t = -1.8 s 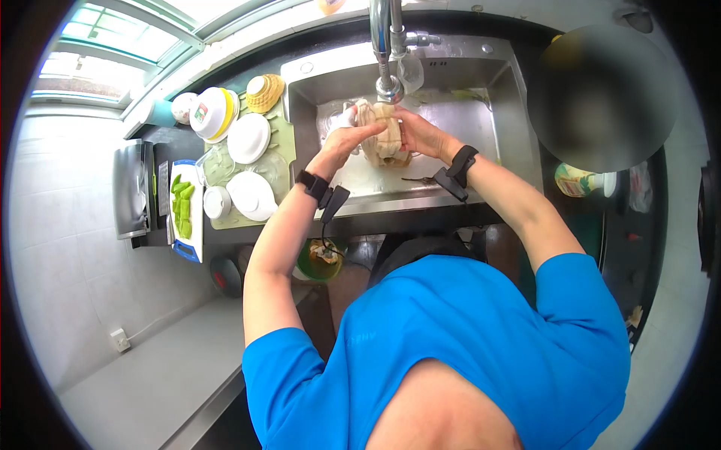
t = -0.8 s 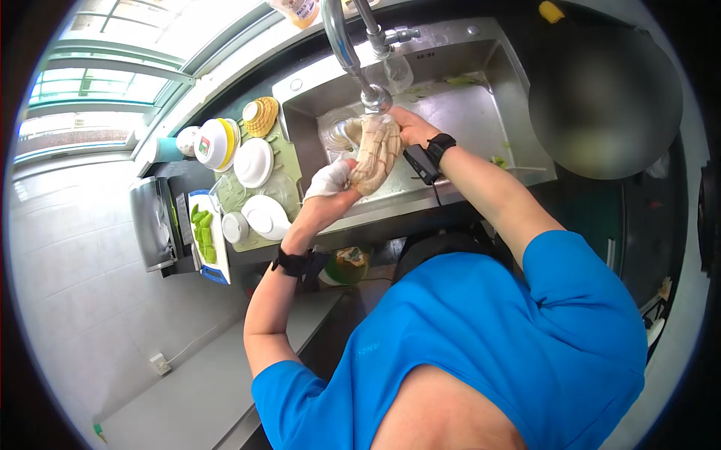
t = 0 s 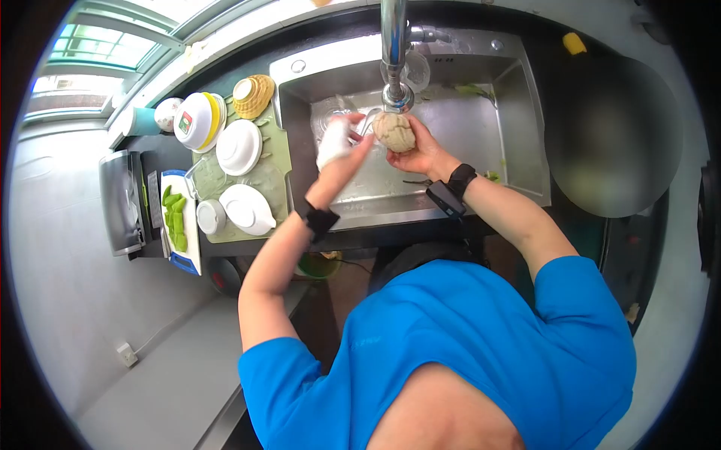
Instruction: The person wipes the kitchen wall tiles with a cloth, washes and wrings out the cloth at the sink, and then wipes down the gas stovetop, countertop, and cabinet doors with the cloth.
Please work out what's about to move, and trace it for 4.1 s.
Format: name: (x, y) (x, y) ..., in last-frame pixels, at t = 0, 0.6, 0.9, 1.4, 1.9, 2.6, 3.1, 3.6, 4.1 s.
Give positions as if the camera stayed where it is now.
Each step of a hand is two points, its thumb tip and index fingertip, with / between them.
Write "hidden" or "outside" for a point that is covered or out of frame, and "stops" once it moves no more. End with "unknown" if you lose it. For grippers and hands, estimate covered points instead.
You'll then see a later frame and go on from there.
left hand: (375, 136)/(363, 114) (391, 164)/(404, 151) (387, 141)/(377, 131) (380, 138)/(389, 145) (377, 131)/(384, 139) (388, 175)/(394, 172) (382, 153)/(393, 132) (376, 134)/(367, 125) (383, 134)/(375, 134)
right hand: (403, 112)/(391, 120) (399, 101)/(378, 112) (403, 99)/(384, 107) (397, 98)/(390, 104) (402, 101)/(391, 104) (399, 105)/(380, 113) (394, 110)/(377, 110) (405, 84)/(389, 89) (403, 95)/(396, 98)

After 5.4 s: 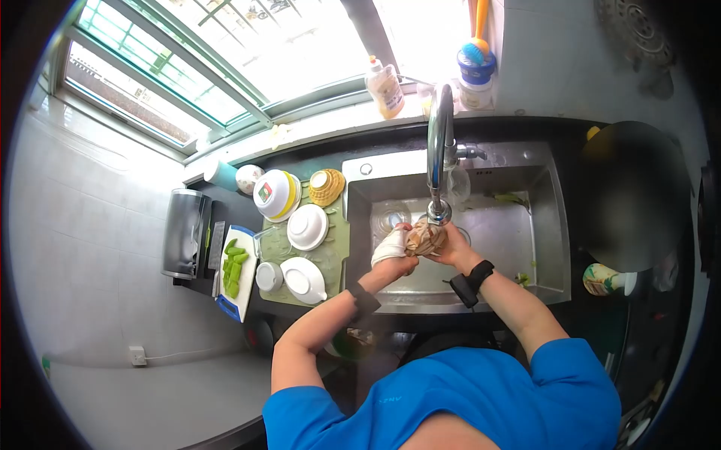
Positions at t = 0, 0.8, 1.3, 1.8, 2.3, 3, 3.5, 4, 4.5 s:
beige checked cloth: (425, 237) (425, 242) (426, 252) (427, 259) (425, 243) (427, 240) (420, 235) (427, 242) (418, 245)
left hand: (415, 255)/(407, 224) (426, 250)/(413, 222) (416, 242)/(422, 248) (423, 248)/(427, 254) (419, 253)/(410, 235) (419, 237)/(422, 228) (403, 232)/(400, 226) (409, 229)/(407, 219) (413, 230)/(414, 221)
right hand: (441, 208)/(423, 217) (438, 218)/(425, 216) (438, 207)/(431, 210) (439, 214)/(434, 223) (443, 206)/(429, 214) (434, 225)/(423, 232) (427, 216)/(425, 215) (427, 231)/(424, 218) (418, 232)/(409, 229)

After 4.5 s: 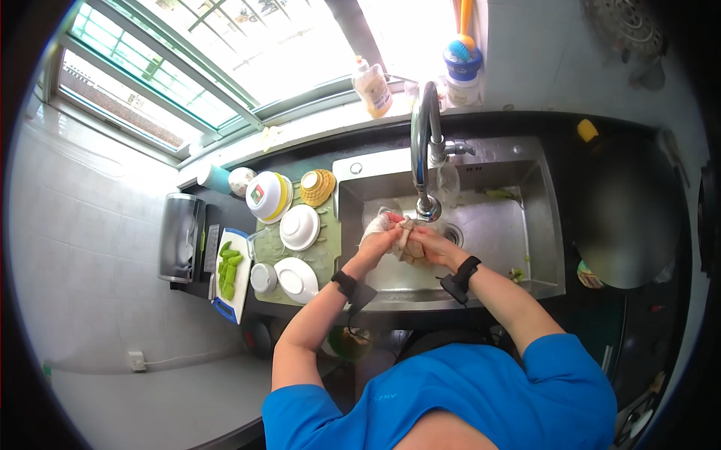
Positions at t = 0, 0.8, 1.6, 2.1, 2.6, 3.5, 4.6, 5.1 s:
beige checked cloth: (408, 242) (411, 239) (414, 238) (423, 251) (432, 235) (409, 242) (401, 223) (406, 246)
left hand: (402, 227)/(403, 218) (389, 226)/(388, 217) (397, 234)/(403, 232) (405, 242)/(403, 244) (401, 217)/(400, 216) (403, 228)/(398, 219) (405, 229)/(393, 213) (397, 275)/(401, 256)
right hand: (408, 229)/(399, 226) (407, 224)/(402, 220) (406, 238)/(398, 230) (420, 244)/(415, 238) (448, 207)/(440, 202) (405, 216)/(394, 214) (404, 224)/(397, 220) (408, 216)/(397, 221)

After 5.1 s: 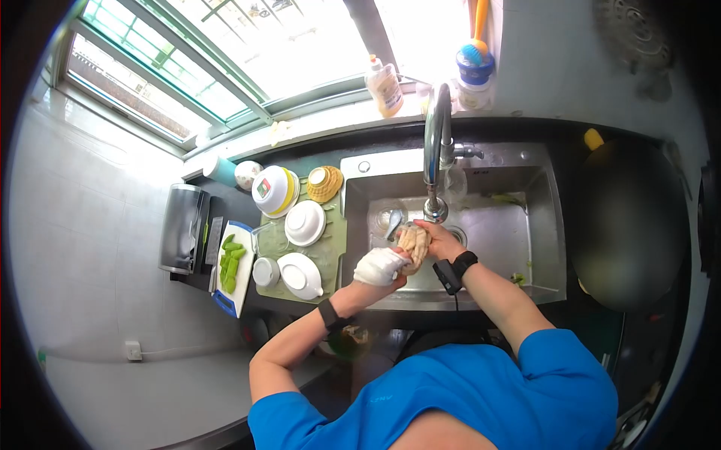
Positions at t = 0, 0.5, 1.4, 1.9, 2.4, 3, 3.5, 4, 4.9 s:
beige checked cloth: (412, 245) (407, 233) (426, 238) (416, 227) (421, 238) (425, 234) (422, 232) (423, 232) (432, 248)
left hand: (403, 274)/(408, 255) (382, 224)/(384, 201) (417, 255)/(426, 251) (408, 229)/(398, 220) (410, 230)/(415, 235) (422, 226)/(416, 223) (419, 227)/(413, 222) (420, 230)/(412, 224) (416, 262)/(415, 242)
right hand: (415, 216)/(403, 220) (417, 218)/(404, 225) (427, 220)/(419, 217) (435, 196)/(427, 199) (437, 197)/(425, 199) (460, 199)/(467, 190) (461, 177)/(478, 158) (465, 177)/(476, 155) (455, 213)/(433, 215)

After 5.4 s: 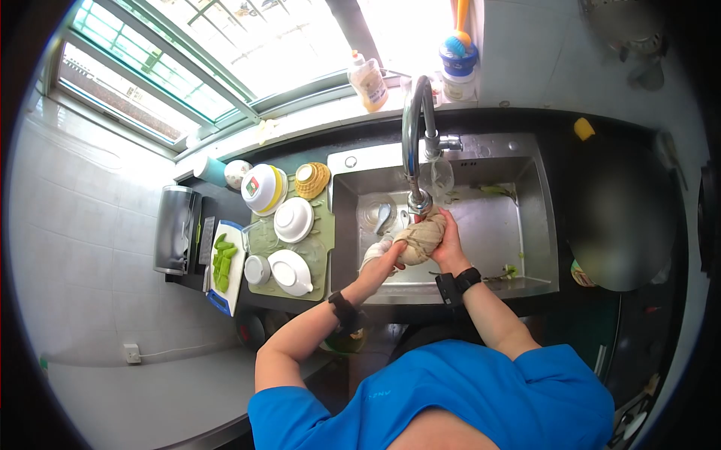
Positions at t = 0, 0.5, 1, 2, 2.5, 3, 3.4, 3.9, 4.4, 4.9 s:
beige checked cloth: (420, 238) (422, 253) (426, 243) (437, 270) (444, 257) (442, 255) (444, 260) (445, 264) (444, 252) (448, 258)
left hand: (403, 241)/(406, 243) (408, 250)/(417, 256) (410, 247)/(414, 248) (421, 276)/(451, 261) (442, 274)/(443, 251) (440, 244)/(438, 253) (439, 242)/(438, 257) (442, 245)/(437, 261) (443, 247)/(435, 252) (445, 265)/(452, 246)
right hand: (443, 201)/(425, 202) (442, 214)/(434, 224) (450, 215)/(435, 218) (445, 244)/(424, 247) (463, 226)/(441, 230) (465, 224)/(459, 231) (461, 228)/(457, 235) (455, 233)/(454, 236) (455, 231)/(446, 237) (454, 248)/(439, 263)

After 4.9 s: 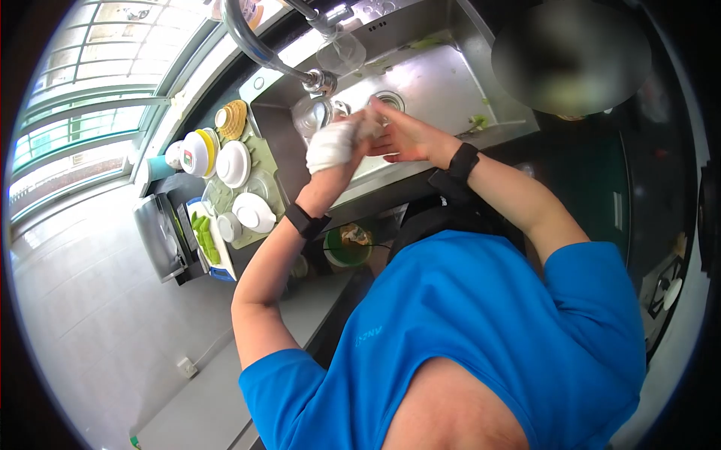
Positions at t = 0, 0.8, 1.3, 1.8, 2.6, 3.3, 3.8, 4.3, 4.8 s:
beige checked cloth: (367, 126) (393, 77) (412, 55) (412, 93) (445, 120) (400, 95) (433, 115) (401, 73) (402, 79)
left hand: (365, 135)/(363, 111) (397, 127)/(373, 75) (404, 84)/(392, 53) (408, 108)/(393, 82) (431, 148)/(473, 134) (395, 93)/(386, 65) (430, 181)/(456, 164) (353, 92)/(352, 90) (373, 102)/(359, 121)
right hand: (369, 112)/(366, 135) (385, 66)/(404, 50) (446, 44)/(431, 42) (412, 53)/(401, 52) (445, 93)/(413, 97) (415, 128)/(406, 106) (430, 50)/(406, 63) (434, 8)/(410, 20) (384, 93)/(378, 87)

